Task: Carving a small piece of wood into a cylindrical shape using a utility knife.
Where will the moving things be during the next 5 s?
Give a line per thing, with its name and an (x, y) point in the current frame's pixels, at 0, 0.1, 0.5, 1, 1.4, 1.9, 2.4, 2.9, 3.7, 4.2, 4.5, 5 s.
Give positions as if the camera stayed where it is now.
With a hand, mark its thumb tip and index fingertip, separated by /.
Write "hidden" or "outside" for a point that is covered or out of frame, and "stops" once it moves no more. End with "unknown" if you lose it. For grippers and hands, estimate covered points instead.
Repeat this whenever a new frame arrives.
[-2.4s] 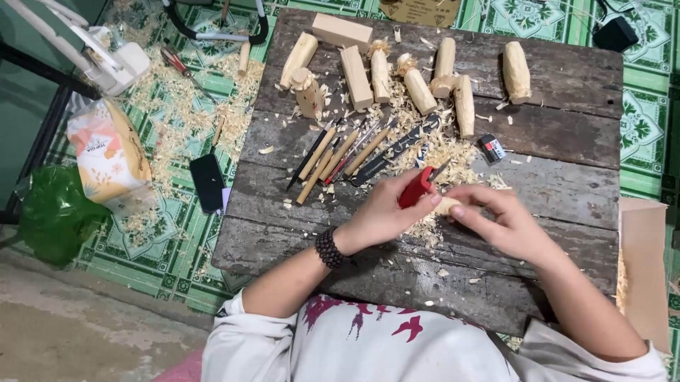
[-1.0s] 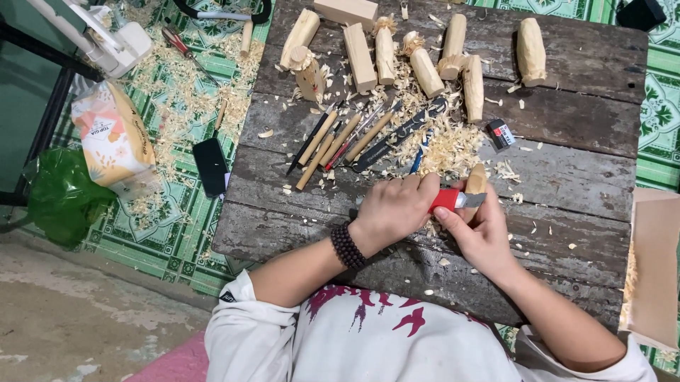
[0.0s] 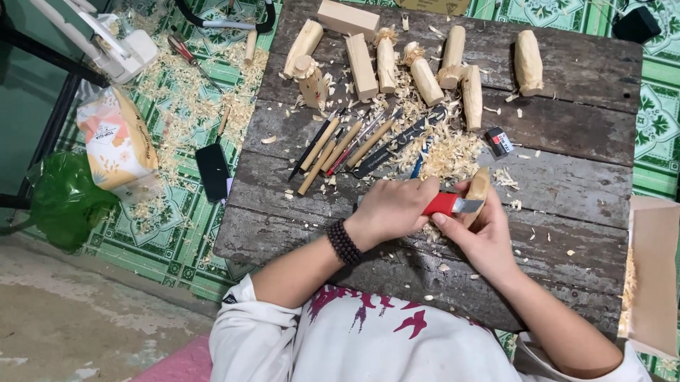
left hand: (426, 215)/(423, 198) (423, 217)/(421, 201) (424, 213)/(422, 195) (424, 219)/(420, 201) (427, 224)/(422, 204) (423, 224)/(424, 207) (421, 225)/(420, 209) (424, 228)/(418, 212) (423, 224)/(424, 205) (422, 228)/(420, 210) (431, 229)/(419, 210) (423, 220)/(419, 207)
right hand: (437, 216)/(459, 187) (435, 224)/(459, 189) (440, 214)/(459, 192) (436, 216)/(457, 191) (434, 220)/(462, 183) (431, 229)/(455, 196) (434, 223)/(461, 195) (435, 227)/(463, 202) (434, 229)/(459, 198) (433, 222)/(465, 196) (436, 221)/(465, 201) (435, 219)/(461, 201)

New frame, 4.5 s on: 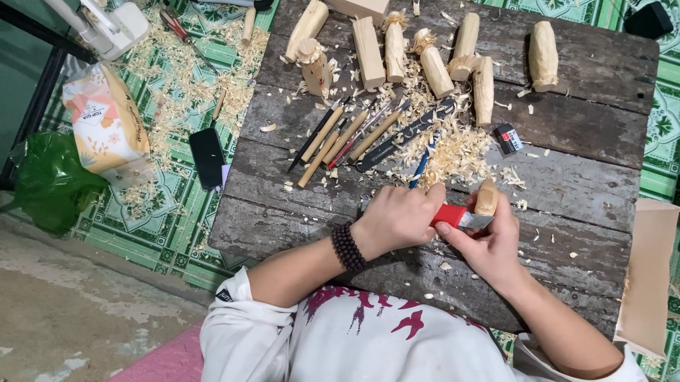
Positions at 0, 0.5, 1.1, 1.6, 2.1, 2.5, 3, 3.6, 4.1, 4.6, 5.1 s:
red utility knife: (447, 215) (447, 210) (441, 208) (444, 210) (447, 206) (443, 209) (445, 208) (439, 204) (428, 189) (451, 223) (454, 223)
small tapered piece of wood: (486, 202) (483, 197) (488, 197) (481, 198) (483, 196) (487, 199) (479, 196) (479, 191) (499, 191) (494, 207) (496, 206)
left hand: (436, 227)/(425, 207) (429, 218)/(425, 204) (427, 216)/(430, 200) (426, 218)/(422, 203) (434, 212)/(425, 199) (428, 220)/(427, 198) (427, 214)/(423, 200) (439, 219)/(437, 192) (459, 202)/(458, 204) (443, 227)/(444, 207) (439, 223)/(439, 212)
right hand: (442, 220)/(473, 200) (441, 218)/(469, 200) (446, 227)/(473, 191) (439, 223)/(470, 201) (442, 217)/(468, 199) (443, 226)/(473, 195) (446, 222)/(469, 202) (466, 216)/(477, 194) (504, 196)/(492, 182) (516, 191)/(481, 189) (524, 194)/(484, 191)

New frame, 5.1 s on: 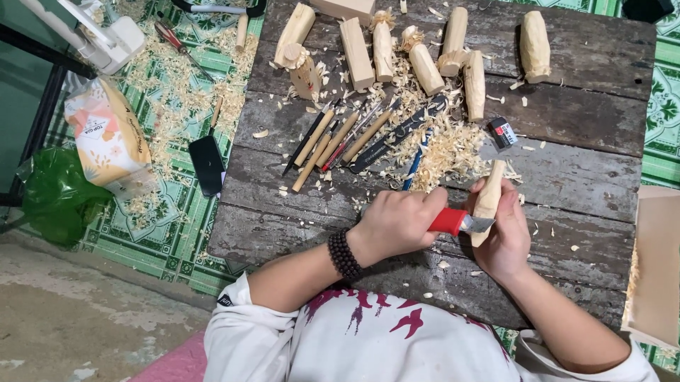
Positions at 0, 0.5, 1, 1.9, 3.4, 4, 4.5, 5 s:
red utility knife: (446, 221) (443, 215) (444, 213) (418, 184) (443, 206) (448, 201) stops
small tapered piece of wood: (488, 202) (484, 204) (486, 199) (490, 188) (484, 194) (478, 199) stops
left hand: (431, 221)/(430, 210) (425, 215)/(424, 208) (421, 210)/(424, 207) (445, 188)/(442, 190) (445, 214)/(435, 200) (452, 211)/(443, 187) (450, 213)/(436, 195) (455, 213)/(439, 196)
right hand: (514, 188)/(476, 187) (514, 191)/(478, 189) (514, 192)/(480, 187) (500, 192)/(508, 173) (493, 184)/(487, 180) (487, 194)/(478, 187) (487, 199)/(481, 191) (488, 199)/(483, 193)

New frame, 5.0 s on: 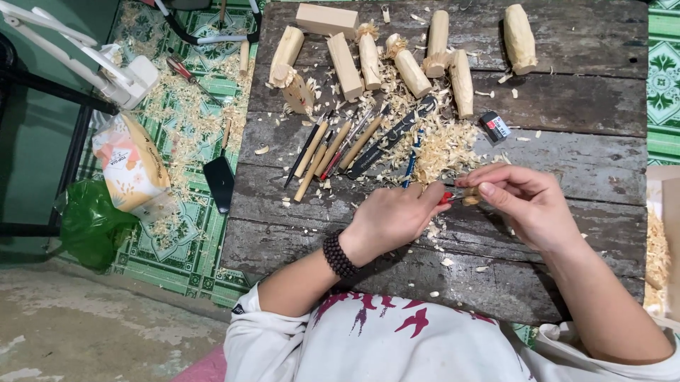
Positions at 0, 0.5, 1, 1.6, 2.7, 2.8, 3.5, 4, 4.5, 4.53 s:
red utility knife: (443, 197) (444, 198) (445, 202) (441, 199) (449, 198) (450, 198) (447, 209) (434, 195) (426, 193) (426, 193)
small tapered piece of wood: (472, 195) (472, 196) (472, 198) (471, 199) (473, 195) (474, 196) (468, 199) (461, 191) (456, 188) (456, 188)
left hand: (448, 208)/(433, 194) (450, 209)/(430, 200) (449, 212)/(432, 203) (447, 212)/(430, 201) (452, 205)/(439, 194) (451, 206)/(438, 198) (453, 214)/(435, 201) (439, 209)/(430, 191) (431, 206)/(432, 187) (431, 206)/(432, 191)
right hand: (482, 191)/(476, 187) (481, 193)/(474, 186) (480, 198)/(472, 191) (478, 199)/(469, 191) (481, 194)/(473, 186) (482, 193)/(474, 187) (476, 207)/(462, 191) (475, 214)/(456, 171) (461, 211)/(439, 177) (461, 212)/(438, 177)

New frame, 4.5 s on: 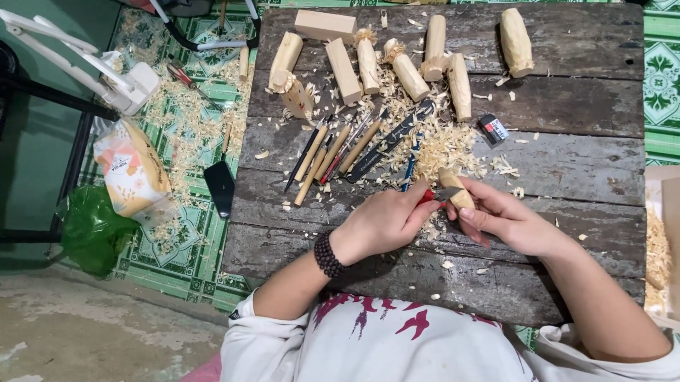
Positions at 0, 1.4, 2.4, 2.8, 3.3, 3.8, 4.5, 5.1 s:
red utility knife: (427, 195) (443, 206) (443, 200) (443, 196) (441, 194) (438, 193) (437, 200) (441, 201)
small tapered piece of wood: (457, 190) (477, 189) (474, 186) (472, 183) (466, 181) (464, 181) (469, 185) (475, 188)
left hand: (433, 208)/(433, 193) (448, 222)/(449, 188) (432, 209)/(428, 200) (433, 202)/(430, 193) (423, 186)/(424, 193) (435, 196)/(420, 189) (423, 209)/(430, 188) (428, 212)/(439, 187)
right hand: (463, 214)/(439, 179) (453, 221)/(454, 173) (444, 212)/(459, 189) (450, 205)/(462, 187) (448, 203)/(457, 190) (444, 206)/(456, 191) (437, 217)/(451, 191) (441, 211)/(460, 189)

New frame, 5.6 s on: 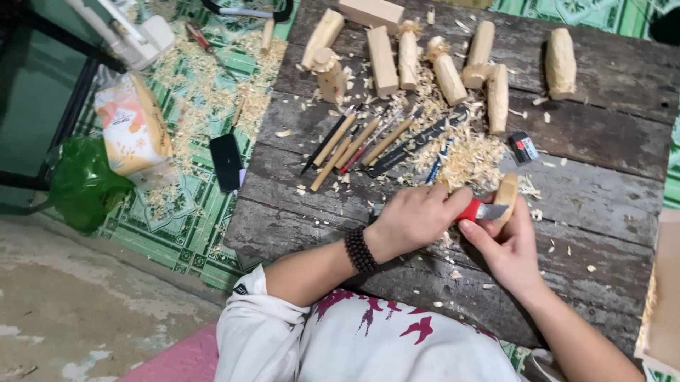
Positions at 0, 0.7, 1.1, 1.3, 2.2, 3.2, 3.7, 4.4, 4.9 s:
small tapered piece of wood: (505, 199) (491, 199) (493, 200) (491, 198) (487, 204) (491, 196) (496, 202) (494, 198) (494, 197)
left hand: (453, 199)/(454, 200) (451, 207)/(463, 196) (455, 207)/(458, 199) (458, 205)/(447, 201) (454, 194)/(446, 193) (442, 188)/(444, 192) (456, 185)/(446, 190) (447, 180)/(446, 186) (447, 204)/(462, 187)
right hand: (466, 221)/(487, 199) (463, 225)/(480, 207) (464, 224)/(480, 204) (466, 219)/(478, 210) (460, 213)/(468, 206) (466, 213)/(481, 212) (462, 224)/(481, 202) (474, 208)/(485, 208) (480, 210)/(477, 197)

